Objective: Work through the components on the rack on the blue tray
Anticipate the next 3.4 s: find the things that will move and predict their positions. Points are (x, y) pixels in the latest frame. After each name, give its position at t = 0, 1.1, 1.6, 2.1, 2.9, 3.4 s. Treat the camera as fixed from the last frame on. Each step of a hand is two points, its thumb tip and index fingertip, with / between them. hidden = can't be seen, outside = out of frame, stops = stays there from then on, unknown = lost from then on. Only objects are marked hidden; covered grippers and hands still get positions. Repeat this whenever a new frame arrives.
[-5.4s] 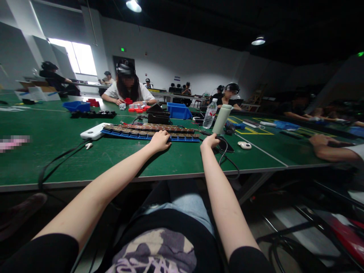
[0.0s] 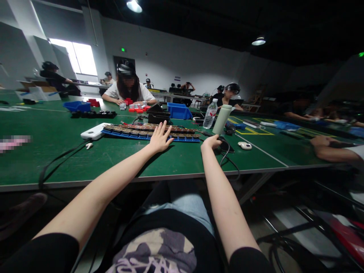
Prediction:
black probe tool with cable: (221, 142) hidden hidden (222, 141) (222, 135) (222, 134)
left hand: (172, 139)/(171, 126) (171, 139)/(168, 132) stops

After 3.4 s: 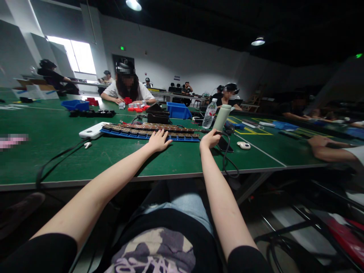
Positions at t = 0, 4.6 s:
left hand: (171, 140)/(167, 132) (115, 118)/(114, 121)

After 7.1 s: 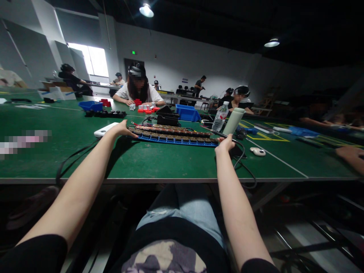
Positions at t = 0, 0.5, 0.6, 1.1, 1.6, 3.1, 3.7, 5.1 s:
black probe tool with cable: (232, 141) (232, 141) (232, 141) (224, 135) (220, 134) (219, 133) (216, 130) (217, 131)
right hand: (231, 132)/(228, 136) (228, 132)/(224, 135) (228, 131)/(223, 134) (229, 126)/(223, 131) (224, 125)/(220, 130) (224, 126)/(218, 131) (216, 124)/(212, 130) (216, 126)/(214, 132)

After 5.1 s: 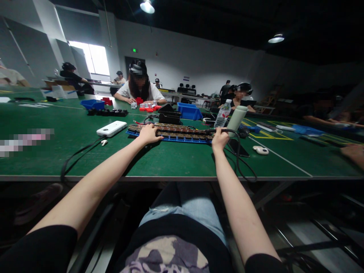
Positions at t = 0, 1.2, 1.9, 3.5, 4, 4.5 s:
black probe tool with cable: (219, 130) (215, 129) (189, 121) (165, 128) stops
left hand: (163, 137)/(158, 130) (141, 137)/(142, 129) (142, 138)/(142, 129) (142, 132)/(139, 128) stops
right hand: (218, 124)/(216, 130) (214, 121)/(211, 129) (189, 113)/(185, 120) (165, 119)/(167, 126) (165, 124)/(167, 128) (166, 124)/(166, 128)

